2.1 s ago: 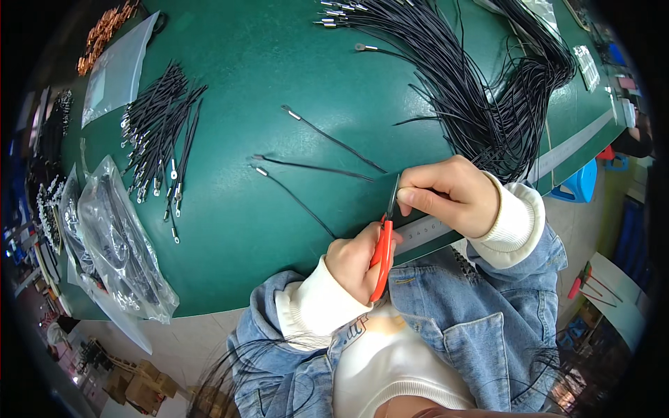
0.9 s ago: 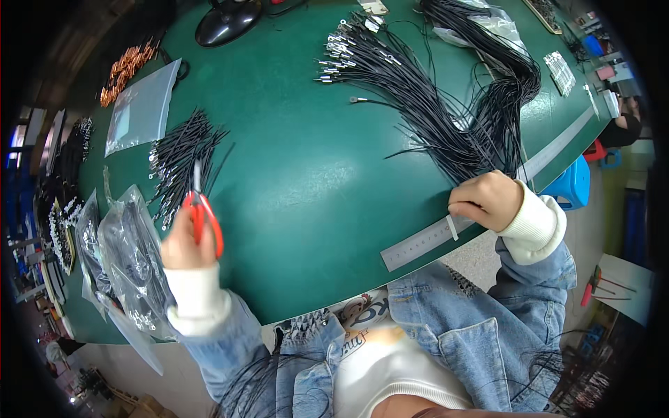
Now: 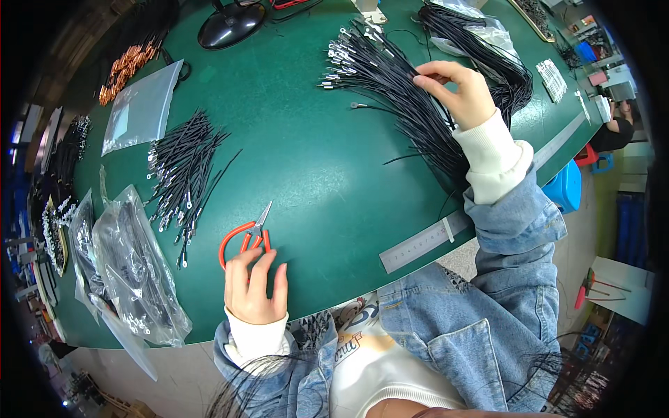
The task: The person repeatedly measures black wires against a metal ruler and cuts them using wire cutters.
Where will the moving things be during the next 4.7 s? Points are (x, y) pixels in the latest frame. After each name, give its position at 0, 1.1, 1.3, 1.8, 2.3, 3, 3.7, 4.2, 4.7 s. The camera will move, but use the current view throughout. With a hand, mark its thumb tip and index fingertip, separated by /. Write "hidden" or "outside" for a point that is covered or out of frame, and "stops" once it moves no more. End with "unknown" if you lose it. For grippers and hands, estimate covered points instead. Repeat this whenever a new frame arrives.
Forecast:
three black wires with ring terminals: (408, 69) (385, 202) (387, 251) (396, 254) stops
left hand: (278, 269)/(271, 254) (336, 250)/(286, 205) (356, 279)/(351, 240) (366, 276)/(375, 261) (364, 282)/(371, 263) (362, 278)/(372, 267) (367, 282)/(379, 268) stops
right hand: (419, 79)/(417, 74) (406, 199)/(405, 189) (411, 241)/(408, 237) (415, 253)/(415, 248) (420, 250)/(421, 246) stops

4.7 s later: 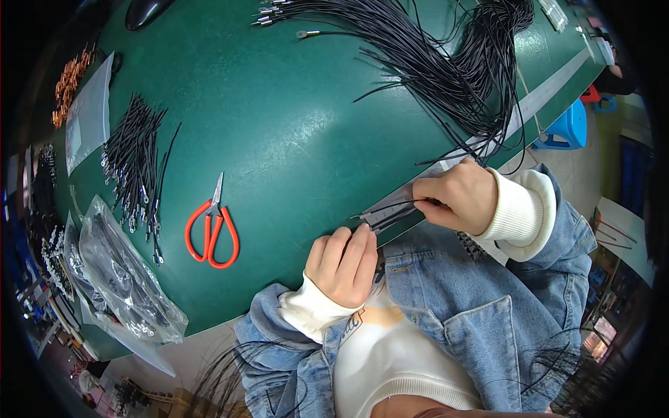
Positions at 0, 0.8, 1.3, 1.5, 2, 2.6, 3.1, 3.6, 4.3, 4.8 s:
right hand: (425, 205)/(426, 202) (426, 205)/(428, 201) (422, 200)/(424, 189) (421, 208)/(426, 201) (417, 213)/(430, 203) (411, 211)/(424, 200) (421, 208)/(432, 197) stops

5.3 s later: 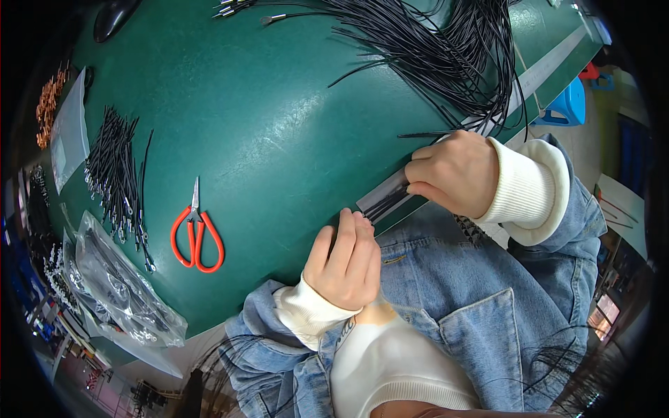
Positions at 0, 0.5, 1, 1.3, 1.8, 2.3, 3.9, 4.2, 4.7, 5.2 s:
three black wires with ring terminals: (389, 203) (401, 194) (405, 190) (406, 192) (401, 193) stops
right hand: (417, 192)/(426, 182) (443, 175)/(454, 170) (451, 170)/(458, 165) (456, 176)/(460, 173) (449, 168)/(460, 166) (446, 160)/(455, 163) stops

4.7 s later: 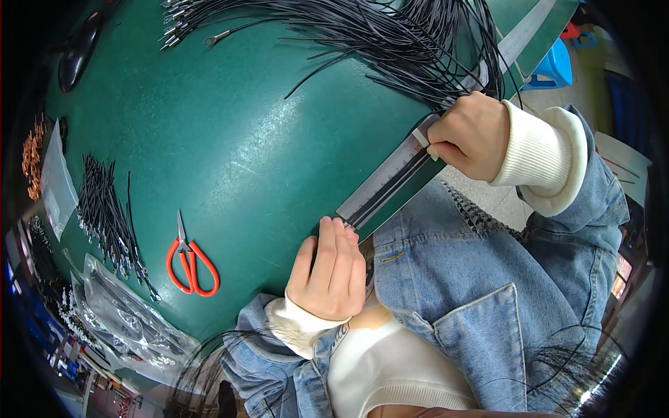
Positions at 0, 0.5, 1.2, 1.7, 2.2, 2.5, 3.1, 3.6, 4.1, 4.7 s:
red-handled wire cutters: (188, 255) (188, 255) (188, 255) (188, 255) (188, 255) (188, 255) (188, 255) (184, 260) (187, 255) (343, 240)
three black wires with ring terminals: (389, 188) (386, 189) (388, 189) (388, 189) (387, 189) (386, 188) (386, 182) (379, 182) (258, 203) (227, 207)
right hand: (435, 147)/(446, 146) (434, 149)/(445, 146) (437, 147)/(446, 144) (435, 145)/(448, 147) (437, 145)/(447, 147) (435, 146)/(444, 149) (434, 139)/(440, 142) (436, 149)/(447, 159) (362, 160)/(389, 173) (342, 173)/(355, 188)

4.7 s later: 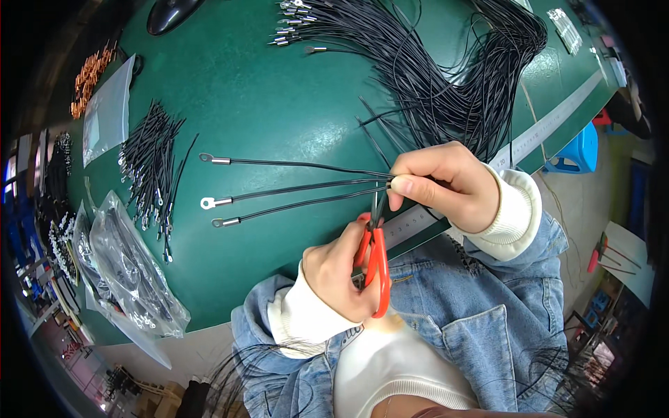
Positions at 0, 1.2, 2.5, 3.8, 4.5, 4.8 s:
red-handled wire cutters: (374, 242) (387, 230) (372, 233) (185, 254) stops
three black wires with ring terminals: (305, 188) (308, 191) (304, 206) (287, 203) (243, 149) (168, 154)
left hand: (370, 266)/(371, 232) (384, 253)/(379, 219) (375, 248)/(376, 225) (297, 224)/(283, 201) (239, 158)/(230, 147) (188, 167)/(176, 153)
right hand: (398, 189)/(398, 204) (402, 191)/(400, 204) (393, 196)/(397, 210) (405, 207)/(409, 208) (423, 187)/(425, 188) (433, 157)/(441, 155)

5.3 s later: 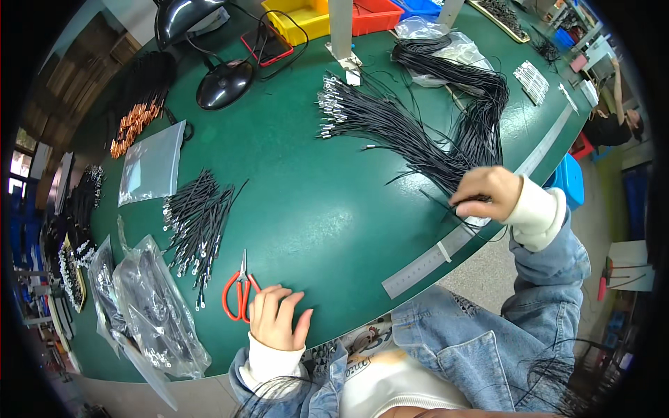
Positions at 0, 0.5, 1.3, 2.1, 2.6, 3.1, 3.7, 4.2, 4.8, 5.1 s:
three black wires with ring terminals: hidden (422, 115) (392, 235) (393, 255) (389, 292) (390, 289) (391, 296) (388, 295) (393, 289) (390, 287)
left hand: (306, 313)/(298, 295) (252, 304)/(243, 285) (381, 234)/(390, 224) (365, 266)/(367, 263) (375, 290)/(375, 285) (375, 279)/(390, 263) (381, 299)/(390, 280) (380, 305)/(378, 290) (386, 304)/(382, 287) (379, 305)/(383, 292)
right hand: (460, 205)/(458, 198) (423, 118)/(429, 122) (420, 235)/(413, 235) (439, 245)/(435, 242) (406, 295)/(396, 275) (390, 297)/(391, 287) (397, 302)/(395, 292) (397, 295)/(397, 289) (405, 290)/(406, 286) (400, 286)/(403, 280)

